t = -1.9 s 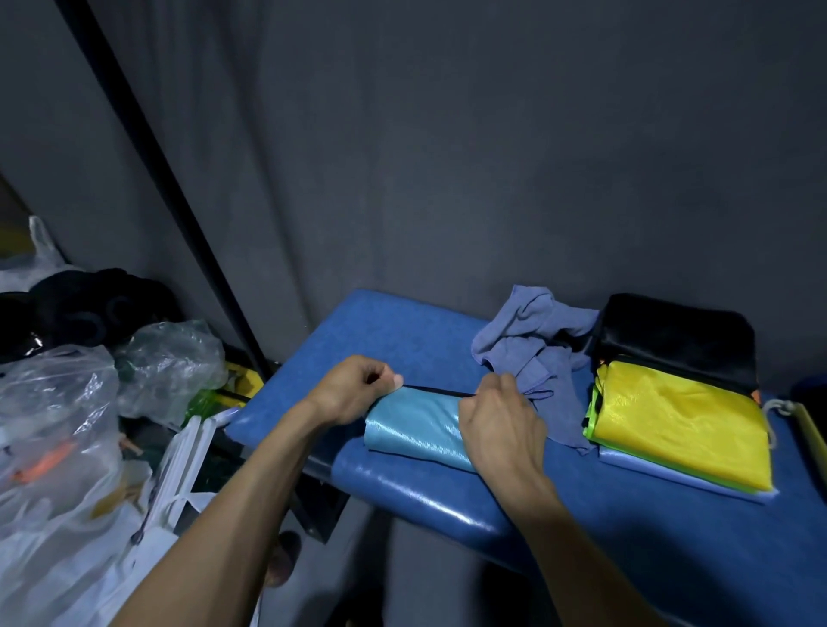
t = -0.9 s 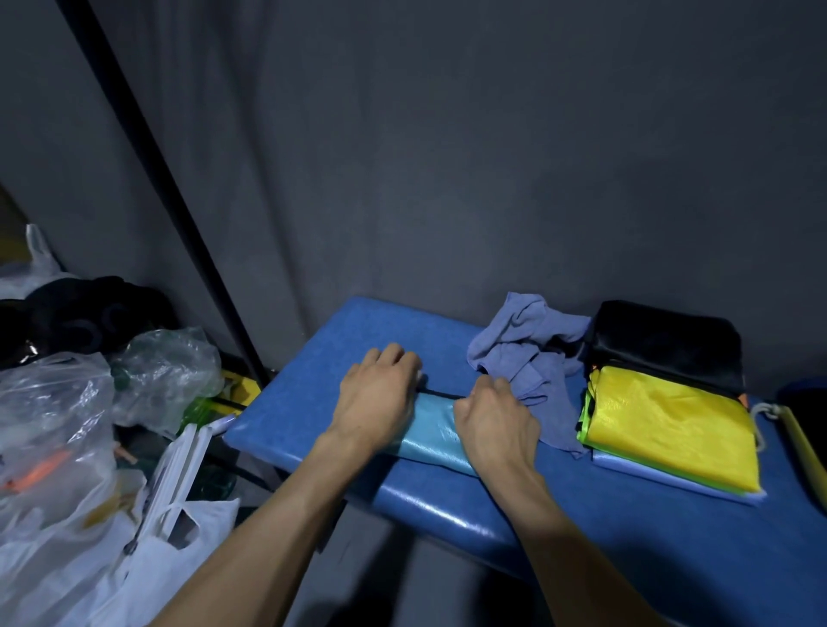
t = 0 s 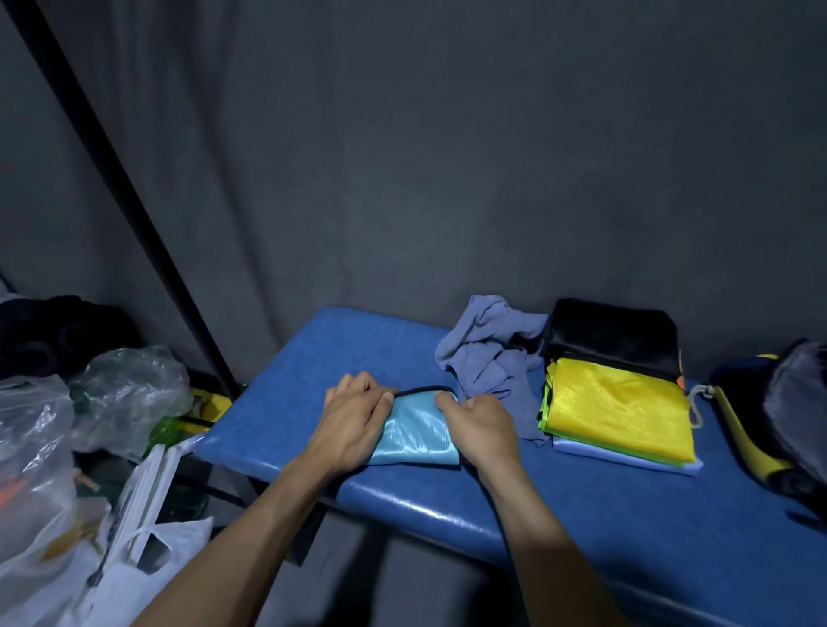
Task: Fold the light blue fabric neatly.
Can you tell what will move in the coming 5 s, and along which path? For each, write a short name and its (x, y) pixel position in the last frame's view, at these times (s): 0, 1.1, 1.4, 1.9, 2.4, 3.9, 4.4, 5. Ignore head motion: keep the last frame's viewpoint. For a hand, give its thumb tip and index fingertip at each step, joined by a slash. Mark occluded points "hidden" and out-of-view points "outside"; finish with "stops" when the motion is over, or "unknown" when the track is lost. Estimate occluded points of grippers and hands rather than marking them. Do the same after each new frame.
light blue satin fabric: (416, 429) (615, 391) (633, 401) (634, 402) (647, 426) outside outside outside
yellow-topped stack of folded fabrics: (619, 414) (619, 414) (619, 414) (619, 414) (654, 469) outside outside outside
left hand: (389, 391)/(404, 394) (585, 337)/(582, 356) (609, 352)/(608, 357) (606, 359)/(608, 363) (622, 382)/(627, 389) outside outside outside
right hand: (442, 397)/(462, 426) (664, 352)/(682, 377) (678, 362)/(696, 385) (670, 373)/(714, 414) (674, 404)/(656, 426) outside outside outside

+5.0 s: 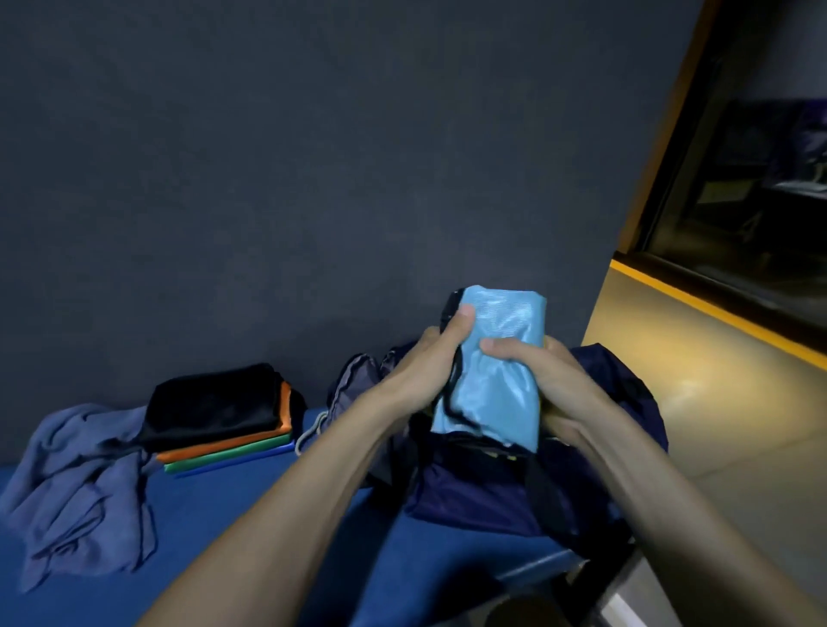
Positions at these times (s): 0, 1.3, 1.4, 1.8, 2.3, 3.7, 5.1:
light blue satin fabric: (496, 372) (514, 405) (515, 398) (502, 381) (480, 377) (480, 371) (450, 380)
yellow-topped stack of folded fabrics: (481, 443) (513, 457) (518, 451) (508, 430) (481, 411) hidden hidden
navy duffel bag: (517, 472) (499, 458) (493, 449) (496, 432) (492, 425) (503, 449) (509, 456)
left hand: (474, 305)/(472, 328) (435, 348)/(424, 345) (445, 327)/(435, 326) (440, 304)/(433, 337) (408, 316)/(419, 339) (494, 403)/(485, 400) (417, 336)/(418, 327)
right hand: (483, 349)/(476, 338) (500, 405)/(495, 419) (504, 397)/(503, 411) (489, 373)/(488, 388) (468, 378)/(465, 391) (460, 393)/(461, 397) (439, 416)/(418, 385)

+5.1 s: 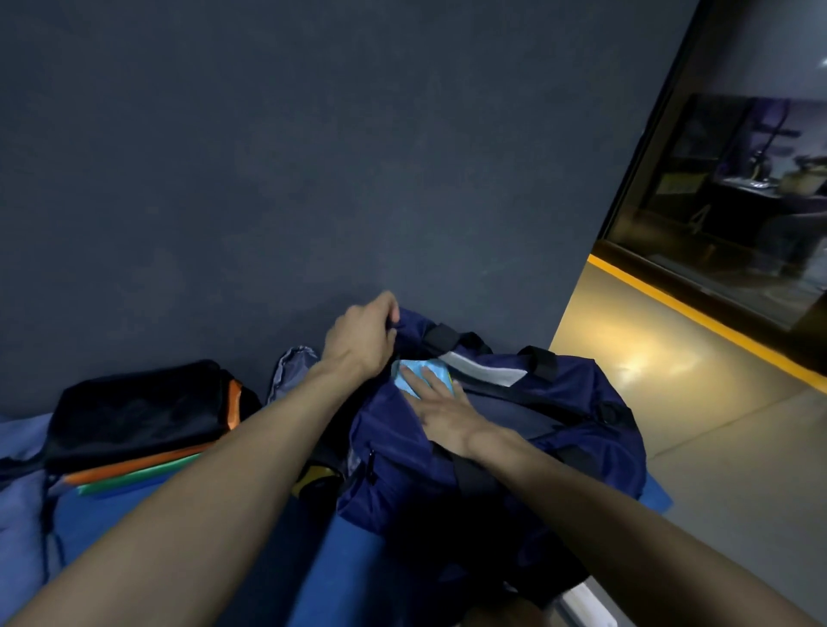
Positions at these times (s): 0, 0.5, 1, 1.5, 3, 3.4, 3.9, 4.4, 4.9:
light blue satin fabric: (424, 376) (442, 405) stops
black-topped stack of folded fabrics: (142, 421) (142, 421) (169, 413) (169, 401) (568, 457) (513, 404) (509, 415) (520, 439) (526, 413)
navy duffel bag: (491, 465) (476, 471) (469, 464) stops
left hand: (389, 329)/(391, 319) (387, 389)/(401, 373) (130, 443)/(142, 409) (114, 428)/(151, 391) (459, 410)/(446, 391) (450, 427)/(439, 349) (462, 402)/(470, 357) (517, 420)/(501, 403) (517, 425)/(508, 387)
right hand: (412, 417)/(388, 382) (404, 373)/(404, 378) (149, 486)/(181, 485) (135, 404)/(164, 428) (549, 428)/(537, 441) (514, 380)/(511, 390) (515, 386)/(512, 374) (494, 383)/(508, 375) (567, 366)/(558, 430)

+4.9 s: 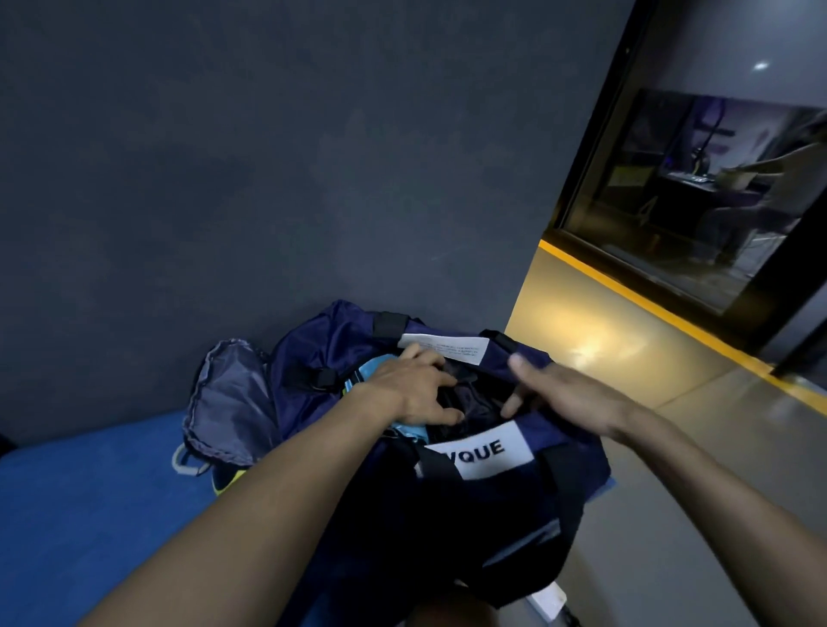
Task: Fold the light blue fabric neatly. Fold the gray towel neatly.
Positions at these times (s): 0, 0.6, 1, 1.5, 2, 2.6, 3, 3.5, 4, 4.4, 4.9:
black-topped stack of folded fabrics: (476, 401) (454, 398) (450, 389) (446, 378) stops
gray-blue yoga towel: outside outside outside outside outside outside outside (93, 446) outside (155, 480) outside
left hand: (464, 414)/(457, 375) (444, 412)/(448, 378) (213, 378)/(257, 356) outside outside unknown
right hand: (510, 353)/(503, 417) (458, 425)/(431, 373) (277, 398)/(263, 372) outside outside unknown

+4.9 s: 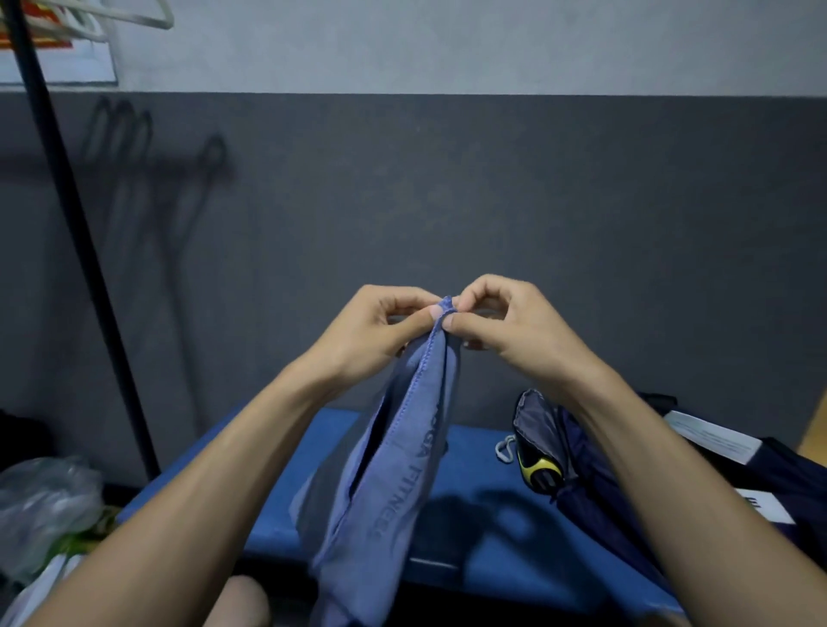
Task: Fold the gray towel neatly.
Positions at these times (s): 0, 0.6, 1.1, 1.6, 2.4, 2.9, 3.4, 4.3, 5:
gray-blue yoga towel: (381, 478) (485, 492) (442, 417) (426, 426) (422, 435) (409, 431) (394, 411) (401, 478) (398, 434)
left hand: (442, 310)/(453, 316) (427, 363)/(444, 374) (415, 461)/(372, 463) (361, 400)/(323, 420) (330, 343)/(330, 340) (331, 338)/(329, 353) (316, 437)/(314, 441) (344, 446)/(339, 443) (392, 402)/(391, 385)
right hand: (440, 319)/(462, 320) (463, 323)/(448, 312) (494, 298)/(483, 299) (515, 311)/(508, 314) (534, 345)/(519, 350) (502, 338)/(499, 347) (493, 448)/(497, 449) (469, 458)/(470, 457) (388, 405)/(398, 408)

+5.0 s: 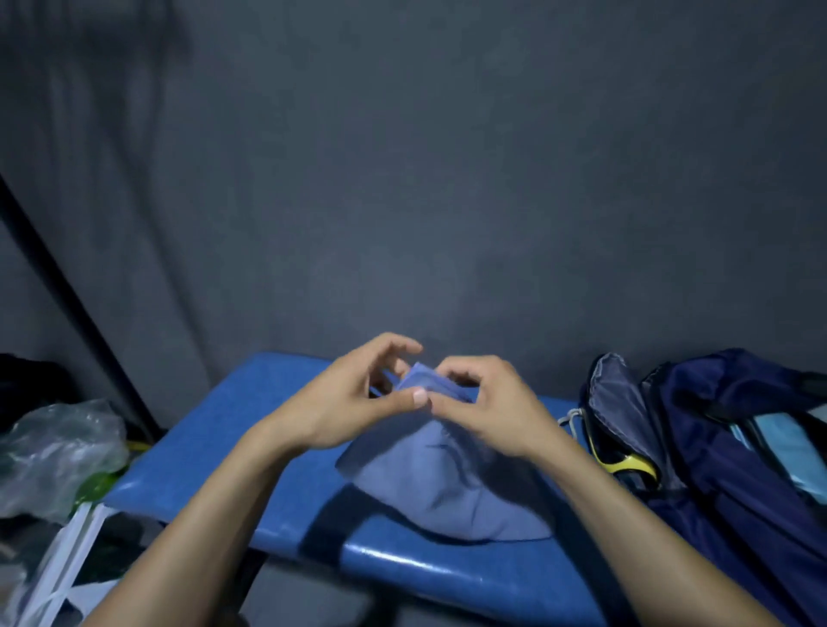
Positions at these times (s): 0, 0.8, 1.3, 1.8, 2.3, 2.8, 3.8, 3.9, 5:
gray-blue yoga towel: (439, 465) (424, 335) (436, 495) (441, 450) (441, 447) (438, 447) (436, 512) (436, 519) (437, 463)
left hand: (427, 397)/(426, 366) (378, 287)/(373, 279) (380, 570)/(381, 561) (407, 405)/(399, 410) (418, 418)/(398, 402) (409, 448)/(392, 408) (396, 603)/(388, 585) (398, 609)/(387, 598) (407, 463)/(407, 467)
right hand: (422, 396)/(437, 400) (486, 296)/(485, 298) (494, 587)/(496, 581) (472, 423)/(479, 413) (477, 428)/(482, 423) (473, 428)/(483, 416) (497, 608)/(498, 594) (492, 620)/(494, 609) (468, 477)/(501, 498)

